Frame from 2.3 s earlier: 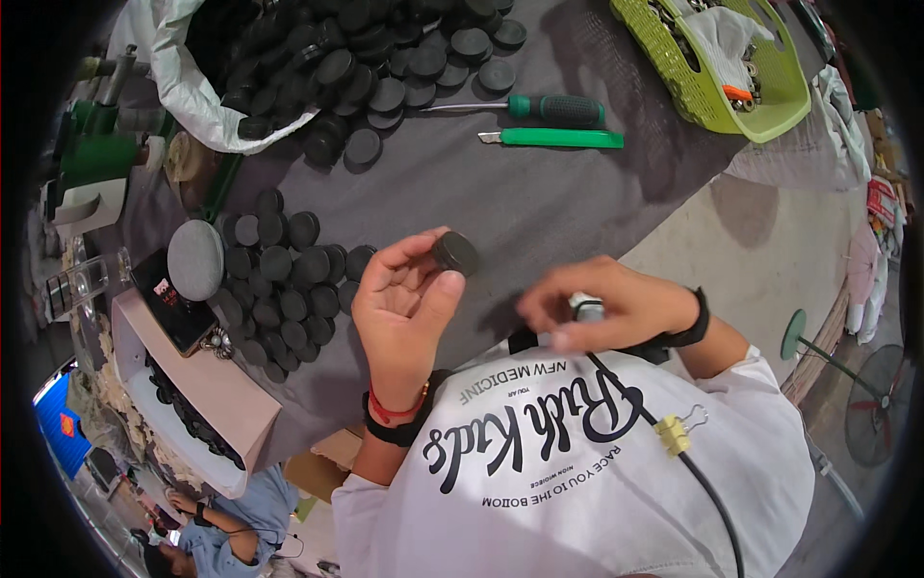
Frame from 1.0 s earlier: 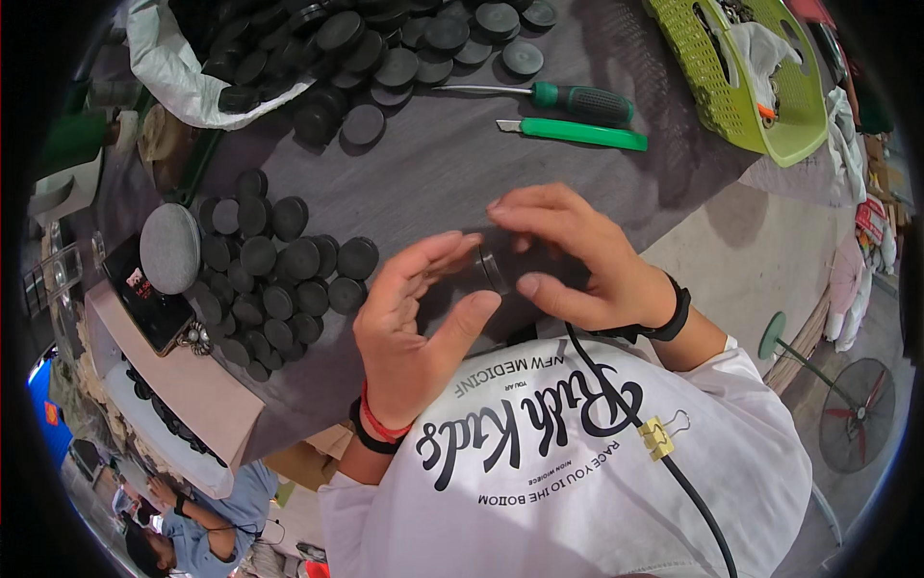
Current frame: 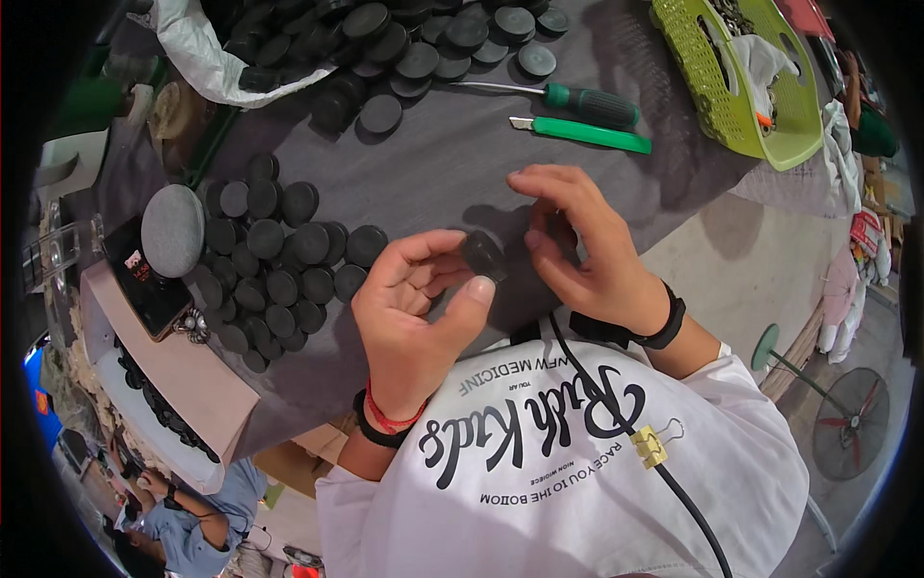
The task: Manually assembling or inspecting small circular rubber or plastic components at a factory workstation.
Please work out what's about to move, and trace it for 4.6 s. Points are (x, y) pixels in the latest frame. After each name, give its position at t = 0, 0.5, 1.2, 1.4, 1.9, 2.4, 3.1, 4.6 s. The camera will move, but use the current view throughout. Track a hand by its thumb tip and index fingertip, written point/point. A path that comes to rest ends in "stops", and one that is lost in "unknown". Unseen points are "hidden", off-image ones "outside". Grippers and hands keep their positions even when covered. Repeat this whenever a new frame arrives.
black round disc: (482, 256) (422, 261) (445, 304) (434, 308) (431, 312) (436, 312) (431, 307) hidden
black round disc: (536, 61) (540, 61) (508, 267) (494, 265) (488, 264) (503, 273) (485, 251) hidden
left hand: (482, 286)/(457, 235) (435, 255)/(459, 258) (507, 291)/(483, 248) (494, 298)/(469, 249) (490, 294)/(465, 245) (497, 305)/(484, 257) (484, 288)/(464, 229) (480, 222)/(479, 203)
right hand: (544, 241)/(519, 182) (541, 76)/(567, 53) (536, 293)/(503, 234) (539, 261)/(509, 184) (543, 259)/(503, 191) (525, 292)/(496, 241) (550, 241)/(520, 185) (512, 226)/(480, 176)

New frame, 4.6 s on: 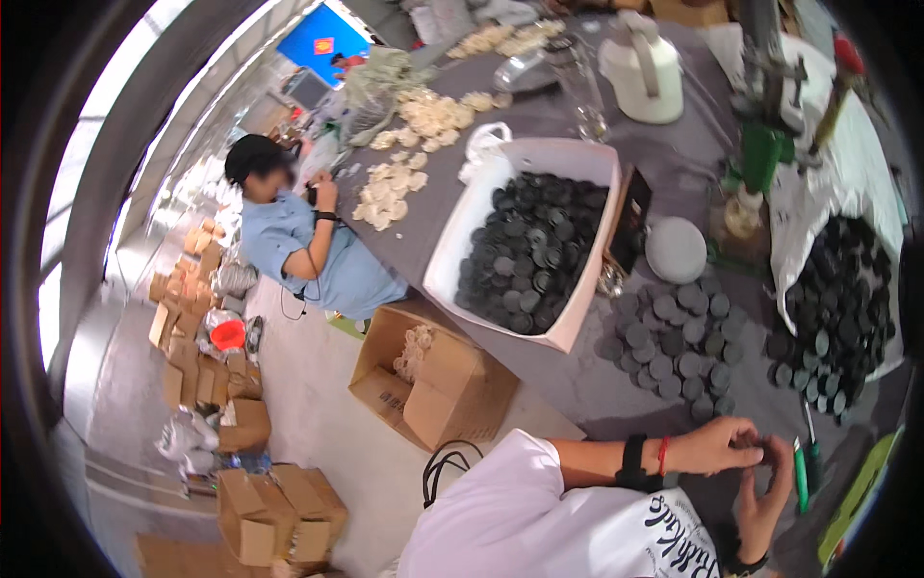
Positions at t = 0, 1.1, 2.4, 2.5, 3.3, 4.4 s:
left hand: (757, 456)/(753, 449) (722, 504)/(733, 483) (749, 466)/(755, 446) (748, 464)/(753, 445) (737, 460)/(750, 436) (749, 438)/(755, 437)
right hand: (752, 472)/(773, 441) (721, 514)/(742, 490) (744, 469)/(768, 462) (745, 468)/(769, 463) (758, 477)/(786, 451) (765, 449)/(783, 419)

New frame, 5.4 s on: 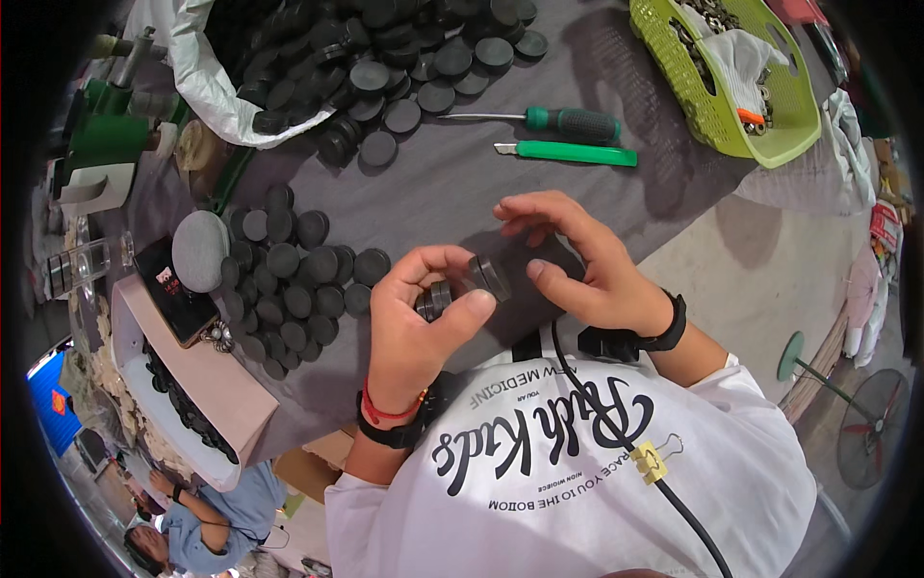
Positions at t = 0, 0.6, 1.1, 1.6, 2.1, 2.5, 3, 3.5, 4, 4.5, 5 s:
green and black screwdriver: (537, 118) (537, 118) (537, 118) (537, 118) (537, 118) (537, 118) (537, 118) (537, 118) (537, 118) (534, 116) (496, 224)
black round disc: (427, 305) hidden hidden (405, 312) (426, 318) (435, 320) (432, 308) (415, 314) hidden hidden hidden
black round disc: (440, 298) hidden hidden (417, 306) (442, 314) (452, 314) (441, 311) (430, 308) hidden hidden hidden
black round disc: (489, 277) (483, 216) hidden hidden hidden hidden hidden hidden hidden hidden hidden
black round disc: hidden hidden (378, 77) (467, 250) (487, 286) (501, 291) (485, 261) (476, 278) (485, 226) (468, 209) (468, 209)
left hand: (483, 298)/(471, 263) (484, 300)/(493, 291) (476, 311)/(482, 294) (455, 286)/(447, 252) (486, 308)/(469, 268) (488, 313)/(481, 267) (486, 286)/(467, 252) (477, 305)/(453, 262) (468, 273)/(474, 258) (535, 334)/(538, 329) (540, 332)/(544, 325)
right hand: (543, 270)/(511, 205) (498, 241)/(496, 209) (373, 105)/(383, 67) (482, 283)/(456, 198) (532, 277)/(510, 191) (532, 292)/(501, 226) (492, 284)/(507, 262) (522, 265)/(500, 202) (501, 257)/(486, 200) (564, 127)/(550, 100) (495, 222)/(498, 203)

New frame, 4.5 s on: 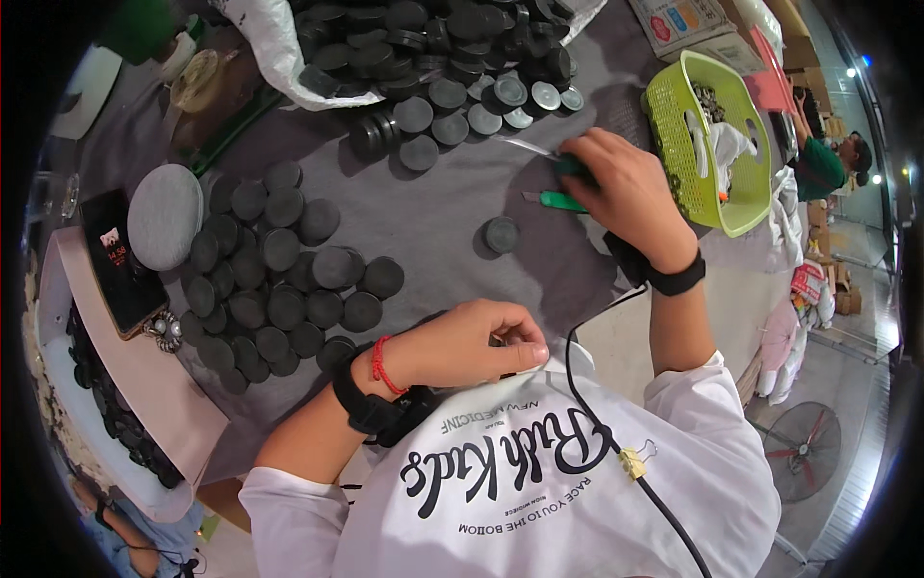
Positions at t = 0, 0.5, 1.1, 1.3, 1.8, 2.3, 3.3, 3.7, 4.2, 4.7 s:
green and black screwdriver: (566, 163) (562, 254) (567, 244) (561, 232) (535, 256) (569, 247) (581, 141) stops
black round disc: (500, 234) (500, 234) (500, 234) (500, 234) (500, 234) (500, 234) (507, 248) (508, 292) (487, 290) hidden
left hand: (542, 359)/(535, 355) (550, 356)/(542, 351) (546, 348)/(544, 340) (547, 355)/(543, 345) (548, 353)/(542, 348) (547, 356)/(539, 349) (528, 343)/(525, 338) (507, 313)/(493, 276) (489, 312)/(475, 271) (457, 248)/(476, 257)
right hand: (582, 178)/(577, 152) (541, 252)/(555, 236) (539, 244)/(551, 229) (524, 233)/(536, 214) (517, 255)/(527, 231) (522, 238)/(531, 224) (510, 276)/(514, 228) (522, 327)/(509, 262) (528, 297)/(523, 220) (489, 305)/(471, 243)

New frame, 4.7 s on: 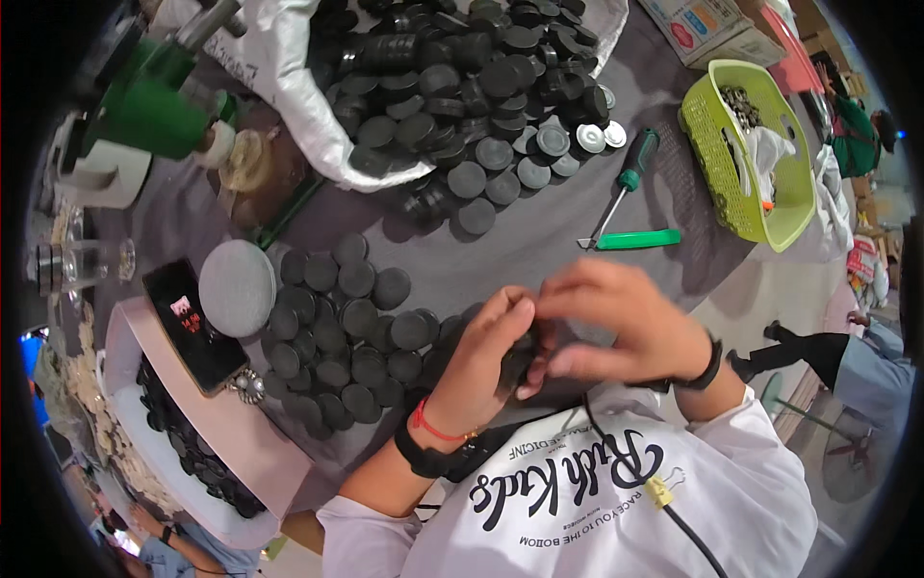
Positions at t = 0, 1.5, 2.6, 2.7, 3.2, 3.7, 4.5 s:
black round disc: hidden (557, 294) (561, 328) (562, 328) (568, 334) (578, 343) hidden
left hand: (525, 305)/(542, 309) (587, 372)/(588, 366) (561, 347)/(556, 327) (559, 345)/(554, 326) (558, 347)/(566, 341) (578, 362)/(573, 337) (491, 297)/(546, 311)
right hand: (556, 357)/(537, 304) (573, 286)/(560, 243) (614, 312)/(608, 262) (609, 326)/(601, 271) (591, 343)/(579, 315) (607, 354)/(581, 294) (543, 381)/(521, 316)

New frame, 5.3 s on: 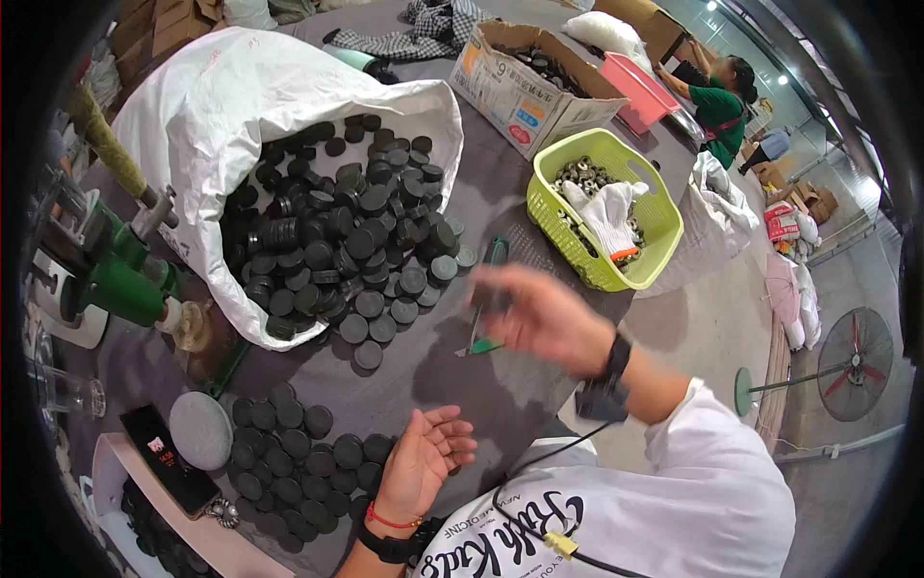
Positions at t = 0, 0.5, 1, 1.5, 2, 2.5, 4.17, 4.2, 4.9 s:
black round disc: hidden hidden (429, 295) (461, 426) (446, 427) (459, 409) hidden hidden hidden
left hand: (408, 410)/(456, 412) (427, 416)/(457, 414) (431, 420)/(457, 416) (454, 436)/(448, 412) (446, 439)/(441, 415) (438, 420)/(459, 412) (440, 438)/(432, 410) (436, 434)/(434, 410) (458, 434)/(473, 426)
right hand: (499, 265)/(480, 268) (447, 218)/(444, 198) (432, 317)/(425, 270) (468, 450)/(442, 404) (487, 414)/(454, 367) (462, 420)/(448, 394) (465, 433)/(437, 400) (462, 433)/(436, 401) (433, 354)/(433, 321)

